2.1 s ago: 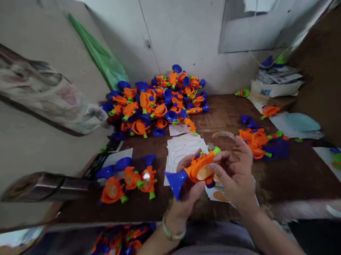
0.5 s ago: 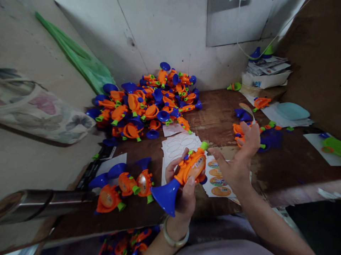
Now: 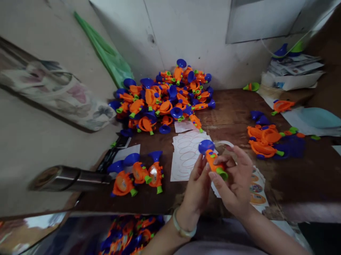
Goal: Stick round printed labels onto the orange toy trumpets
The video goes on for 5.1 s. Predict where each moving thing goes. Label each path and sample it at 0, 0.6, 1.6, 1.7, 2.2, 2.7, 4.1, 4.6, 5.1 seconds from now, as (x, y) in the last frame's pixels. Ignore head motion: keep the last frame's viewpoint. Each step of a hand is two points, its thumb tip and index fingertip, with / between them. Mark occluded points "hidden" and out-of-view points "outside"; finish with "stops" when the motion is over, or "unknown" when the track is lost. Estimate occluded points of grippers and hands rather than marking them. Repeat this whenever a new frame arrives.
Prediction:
orange toy trumpet: (213, 161) (199, 162) (204, 164) (204, 164) (201, 166) (148, 174) hidden hidden hidden
orange toy trumpet: (156, 174) (156, 174) (156, 174) (156, 174) (156, 174) (156, 174) (156, 174) (110, 217) hidden
oval cartoon label: (224, 143) (209, 170) (208, 169) (208, 169) (204, 171) (151, 174) hidden hidden hidden
left hand: (212, 167)/(209, 155) (203, 173)/(191, 147) (207, 175)/(200, 151) (206, 174)/(199, 151) (202, 176)/(194, 153) (133, 174)/(136, 168) (95, 243)/(94, 237) (118, 221)/(117, 220) (141, 212)/(138, 220)
right hand: (212, 171)/(232, 149) (212, 159)/(216, 161) (213, 160)/(215, 163) (213, 161)/(214, 163) (211, 160)/(209, 160) (202, 149)/(208, 133) outside/(140, 252) (234, 197)/(226, 185) (239, 195)/(225, 190)

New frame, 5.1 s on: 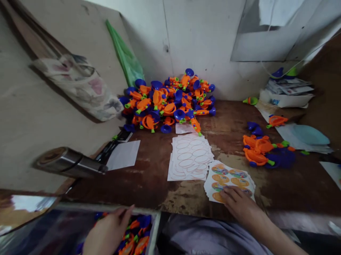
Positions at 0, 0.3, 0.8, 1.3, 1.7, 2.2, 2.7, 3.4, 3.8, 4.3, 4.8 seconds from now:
orange toy trumpet: (195, 124) (195, 124) (195, 124) (195, 124) (195, 124) (195, 124) (195, 124) (195, 124) (195, 124) (195, 124) (221, 160)
sheet of oval printed labels: (229, 182) (229, 182) (235, 185) (234, 178) (227, 169) (221, 182) (213, 192) (209, 172) (224, 164) (219, 155) (219, 155)
orange oval label: hidden hidden hidden (212, 187) (211, 186) (209, 188) (208, 185) (207, 181) (210, 167) (206, 180) (242, 143)
oval cartoon label: hidden hidden hidden (202, 182) (200, 184) (199, 187) (201, 196) (207, 159) (210, 160) (213, 162) (260, 131)
left hand: (133, 204)/(129, 212) (186, 189)/(190, 190) (205, 184)/(201, 176) (209, 183)/(204, 168) (204, 184)/(202, 167) (202, 179)/(204, 183) (202, 176)/(199, 195) (200, 163)/(198, 170) (209, 161)/(203, 164) (198, 124)/(194, 124) (215, 160)/(221, 155)
right hand: (230, 200)/(217, 194) (233, 201)/(217, 191) (233, 192)/(222, 191) (249, 194)/(242, 186) (227, 185)/(226, 172) (228, 179)/(224, 168) (204, 193)/(195, 193) (214, 177)/(219, 164) (222, 177)/(210, 172) (215, 182)/(224, 164) (246, 151)/(266, 139)

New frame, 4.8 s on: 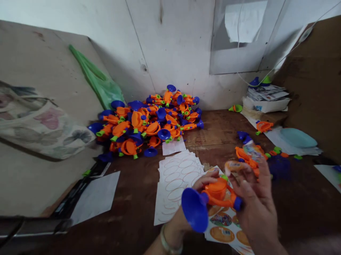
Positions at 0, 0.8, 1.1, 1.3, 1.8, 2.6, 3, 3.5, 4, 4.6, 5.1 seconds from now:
orange toy trumpet: (216, 193) (199, 211) (202, 208) (202, 206) (203, 204) (201, 214) (200, 209) (198, 198) stops
orange oval label: (236, 167) (211, 203) (213, 204) (212, 203) (213, 203) (207, 211) (203, 203) hidden hidden hidden hidden
oval cartoon label: (253, 151) (238, 166) (238, 165) (237, 165) (238, 165) (233, 158) (211, 157) (189, 208) (210, 195) (210, 197) (206, 198)
left hand: (209, 194)/(216, 182) (210, 228)/(194, 187) (208, 217)/(196, 190) (205, 214)/(197, 189) (205, 212)/(198, 190) (201, 221)/(193, 202) (194, 206)/(191, 183) (205, 211)/(193, 183) (207, 217)/(192, 184) (202, 207)/(193, 184) (199, 211)/(190, 190)
right hand: (242, 179)/(262, 160) (208, 204)/(246, 179) (209, 204)/(248, 180) (211, 204)/(245, 178) (211, 203)/(248, 178) (214, 191)/(236, 165) (215, 189)/(224, 158) outside/(203, 214) (203, 201)/(216, 193) (202, 202)/(214, 194) (210, 192)/(211, 193)

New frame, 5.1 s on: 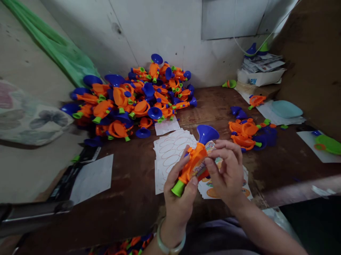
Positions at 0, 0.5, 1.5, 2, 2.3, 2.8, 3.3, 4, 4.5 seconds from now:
orange toy trumpet: (195, 163) (196, 166) (135, 171) (132, 176) stops
sheet of oval printed labels: (208, 160) (208, 160) (208, 160) (208, 160) (207, 162) (205, 156) (182, 168) (192, 150) (191, 149)
oval cartoon label: (202, 165) (199, 169) (150, 173) (132, 175) stops
orange oval label: hidden hidden (208, 174) (208, 174) (208, 173) (206, 170) (198, 182) (201, 173) (203, 160)
oval cartoon label: hidden hidden (204, 167) (204, 167) (203, 166) (201, 161) (190, 174) (191, 165) (207, 137)
left hand: (196, 175)/(186, 158) (197, 179)/(188, 161) (151, 177)/(150, 165) (203, 189)/(198, 168) (201, 188)/(196, 168) (200, 179)/(185, 154) (188, 168)/(184, 160) (185, 148)/(183, 146) (186, 145)/(180, 142)
right hand: (206, 158)/(207, 158) (206, 152)/(203, 155) (213, 160)/(215, 144) (215, 156)/(214, 140) (222, 150)/(217, 141) (219, 146)/(221, 135) (210, 154)/(205, 149) (207, 170)/(198, 174) (207, 155)/(210, 141)

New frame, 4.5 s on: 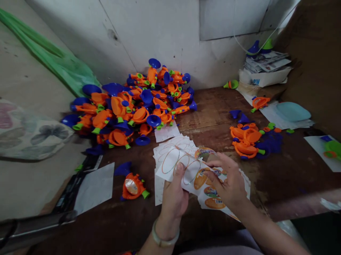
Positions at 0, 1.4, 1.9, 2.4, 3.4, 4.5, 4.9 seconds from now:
orange toy trumpet: (145, 130) (145, 130) (153, 158) (187, 183) (189, 178) stops
sheet of oval printed labels: (186, 170) (174, 166) stops
orange oval label: (201, 178) (194, 223) (203, 136) (188, 144) (194, 184) stops
oval cartoon label: (204, 153) (208, 212) (223, 134) (214, 137) (227, 151) (229, 140) (223, 136)
left hand: (183, 161)/(178, 153) (160, 141)/(148, 133) (143, 161)/(138, 167) (187, 193)/(181, 172) (194, 196)/(185, 179) (188, 193)/(183, 182) (189, 194)/(185, 182)
right hand: (205, 169)/(209, 155) (207, 208)/(203, 224) (210, 160)/(229, 138) (198, 163)/(222, 140) (197, 181)/(230, 152) (205, 169)/(232, 149) (204, 167)/(228, 144)

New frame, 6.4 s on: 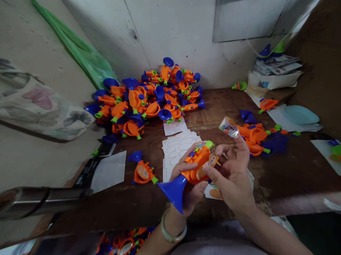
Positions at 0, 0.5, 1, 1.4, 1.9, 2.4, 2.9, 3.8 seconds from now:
orange toy trumpet: (196, 165) (197, 164) (198, 163) (198, 164) (197, 163) (195, 165) (193, 168) (191, 173)
orange oval label: (208, 166) (209, 164) (210, 164) (210, 164) (204, 168) (204, 169) (202, 172) (197, 175)
oval cartoon label: (229, 127) (226, 126) (226, 126) (226, 128) (238, 136) (234, 128) (245, 125) (222, 128)
left hand: (207, 185)/(198, 168) (206, 174)/(201, 167) (205, 172)/(200, 169) (204, 173)/(200, 168) (201, 175)/(198, 170) (198, 176)/(194, 170) (193, 180)/(188, 173) (192, 184)/(188, 178)
right hand: (203, 167)/(230, 137) (204, 165)/(229, 138) (204, 166)/(229, 138) (204, 164)/(228, 139) (213, 162)/(240, 143) (211, 161)/(237, 141) (211, 162)/(246, 135) (205, 160)/(217, 144)

